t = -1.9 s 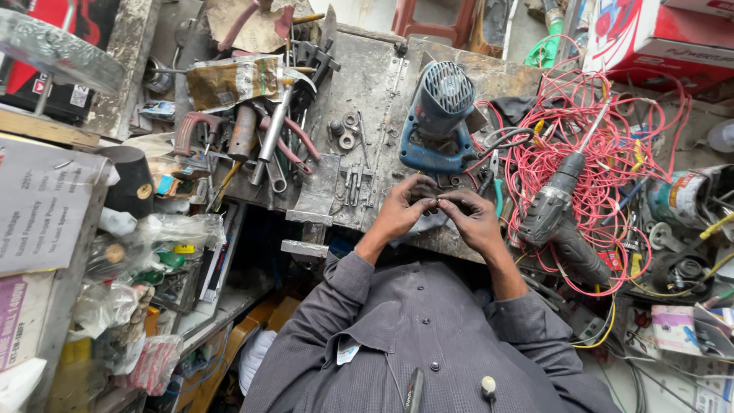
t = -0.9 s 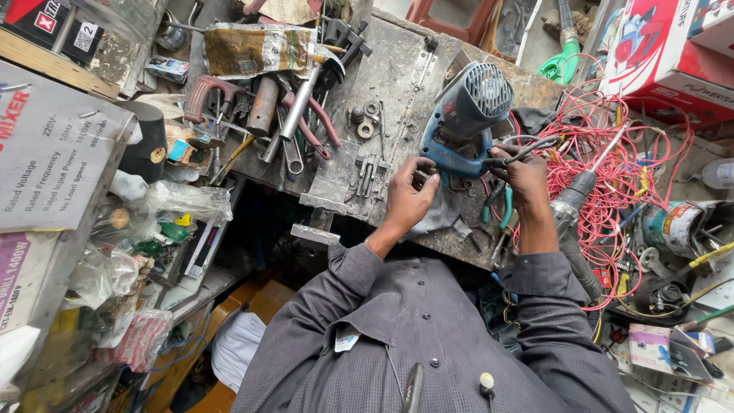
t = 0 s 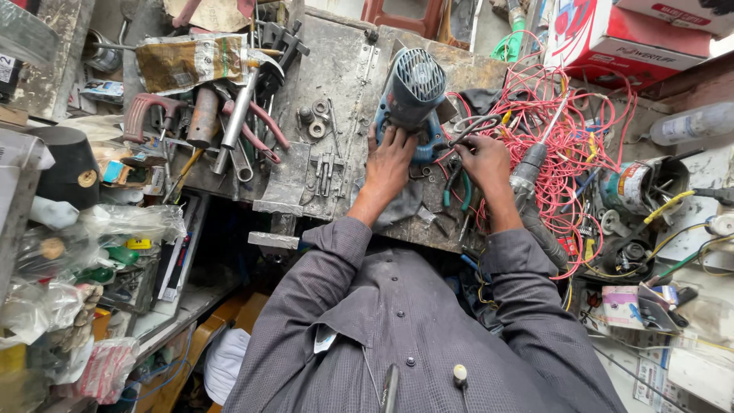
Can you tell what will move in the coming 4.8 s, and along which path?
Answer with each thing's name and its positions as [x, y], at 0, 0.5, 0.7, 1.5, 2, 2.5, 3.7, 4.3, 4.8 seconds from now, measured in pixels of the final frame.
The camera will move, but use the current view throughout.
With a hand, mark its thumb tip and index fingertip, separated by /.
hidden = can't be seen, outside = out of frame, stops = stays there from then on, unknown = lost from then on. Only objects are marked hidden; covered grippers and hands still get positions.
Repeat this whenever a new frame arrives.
left hand: [398, 157]/[413, 138] [398, 158]/[413, 137] [399, 159]/[414, 138] [418, 165]/[407, 126] [382, 186]/[371, 158] [376, 148]/[381, 120] [374, 156]/[380, 105] [342, 108]/[346, 88] [350, 119]/[351, 100]
right hand: [456, 147]/[461, 141] [458, 143]/[461, 136] [451, 156]/[448, 159] [439, 154]/[445, 154] [431, 158]/[439, 157] [432, 157]/[441, 152] [421, 171]/[430, 165] [379, 141]/[378, 131] [383, 141]/[379, 132]

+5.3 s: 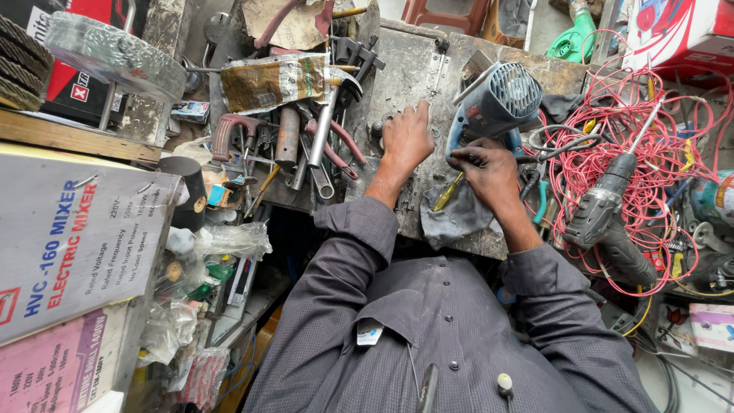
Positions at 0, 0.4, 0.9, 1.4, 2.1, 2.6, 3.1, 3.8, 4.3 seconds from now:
left hand: [426, 132]/[421, 111] [422, 128]/[416, 109] [422, 125]/[414, 110] [421, 126]/[418, 110] [405, 99]/[406, 82] [414, 94]/[413, 81] [450, 131]/[441, 118] [454, 139]/[439, 131] [455, 139]/[438, 130]
right hand: [454, 162]/[454, 152] [453, 161]/[453, 152] [455, 161]/[454, 152] [456, 159]/[455, 148] [418, 115]/[423, 119] [443, 133]/[440, 130] [461, 109]/[462, 113] [439, 103]/[442, 104] [438, 104]/[440, 104]

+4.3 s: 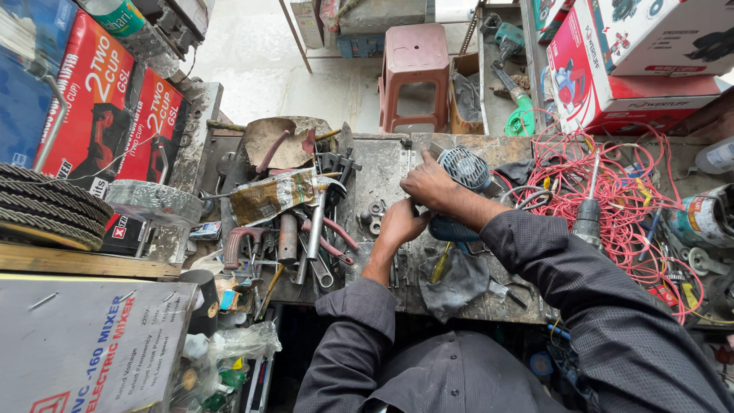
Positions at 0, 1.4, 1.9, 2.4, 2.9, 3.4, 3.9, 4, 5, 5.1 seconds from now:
grey and black cordless drill: [587, 227] [587, 227] [587, 227] [592, 253] [591, 259] [705, 323] [677, 304] [641, 284] [623, 259] [622, 259]
left hand: [433, 215]/[418, 210] [430, 215]/[423, 206] [429, 214]/[422, 205] [431, 216]/[422, 205] [434, 211]/[421, 205] [490, 246]/[479, 217] [493, 236]/[472, 226] stops
right hand: [412, 189]/[414, 188] [429, 275]/[432, 260] [472, 264]/[476, 256] [602, 290]/[612, 250] [594, 291]/[612, 246] [689, 359]/[672, 323] [698, 354]/[657, 282] [662, 329]/[630, 256] [639, 299]/[608, 236] [640, 299]/[607, 237]

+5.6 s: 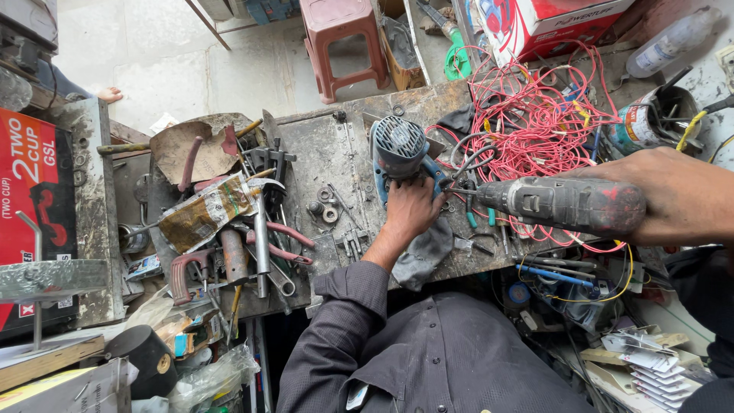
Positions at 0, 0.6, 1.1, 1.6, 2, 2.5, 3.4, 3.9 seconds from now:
grey and black cordless drill: [565, 203] [565, 204] [548, 186] [519, 163] [513, 167] [517, 184] [517, 137] [511, 141]
left hand: [448, 193]/[426, 191] [449, 194]/[426, 190] [447, 204]/[424, 189] [424, 200]/[422, 195] stops
right hand: [594, 229]/[546, 177] [592, 232]/[548, 177] [573, 206]/[551, 182] [546, 192]/[507, 180] [536, 198]/[509, 159] [542, 194]/[515, 155] [552, 165]/[544, 142] [551, 167]/[535, 147]

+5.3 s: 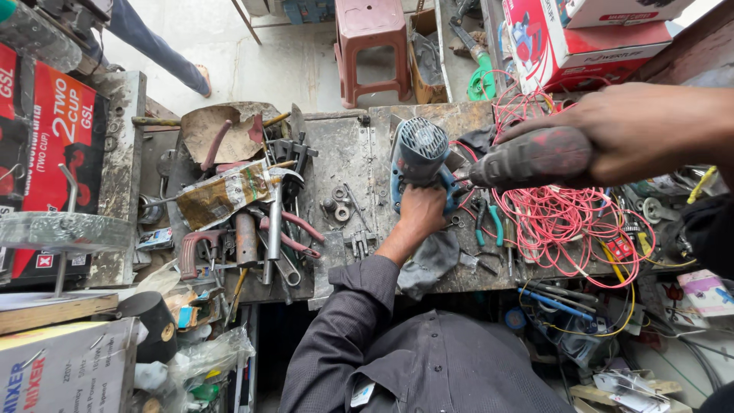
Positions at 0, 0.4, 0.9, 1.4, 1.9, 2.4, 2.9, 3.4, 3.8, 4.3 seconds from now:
grey and black cordless drill: [532, 159] [549, 180] [485, 186] [477, 194] [445, 170] [442, 170] [424, 195] [607, 184] [612, 219] [543, 223]
left hand: [440, 211]/[438, 200] [398, 202]/[375, 167] [409, 208]/[397, 193] [409, 209]/[397, 193] [407, 212]/[398, 195] [409, 212]/[398, 196] [405, 208]/[397, 195] [400, 205]/[385, 197] [386, 233]/[391, 229] [399, 243]/[397, 242]
right hand: [568, 188]/[523, 149] [568, 207]/[516, 154] [497, 217]/[448, 165] [502, 213]/[441, 164] [477, 200]/[429, 174] [469, 196]/[434, 168] [465, 198]/[388, 178] [581, 225]/[573, 163] [591, 247]/[632, 217] [561, 248]/[560, 209]

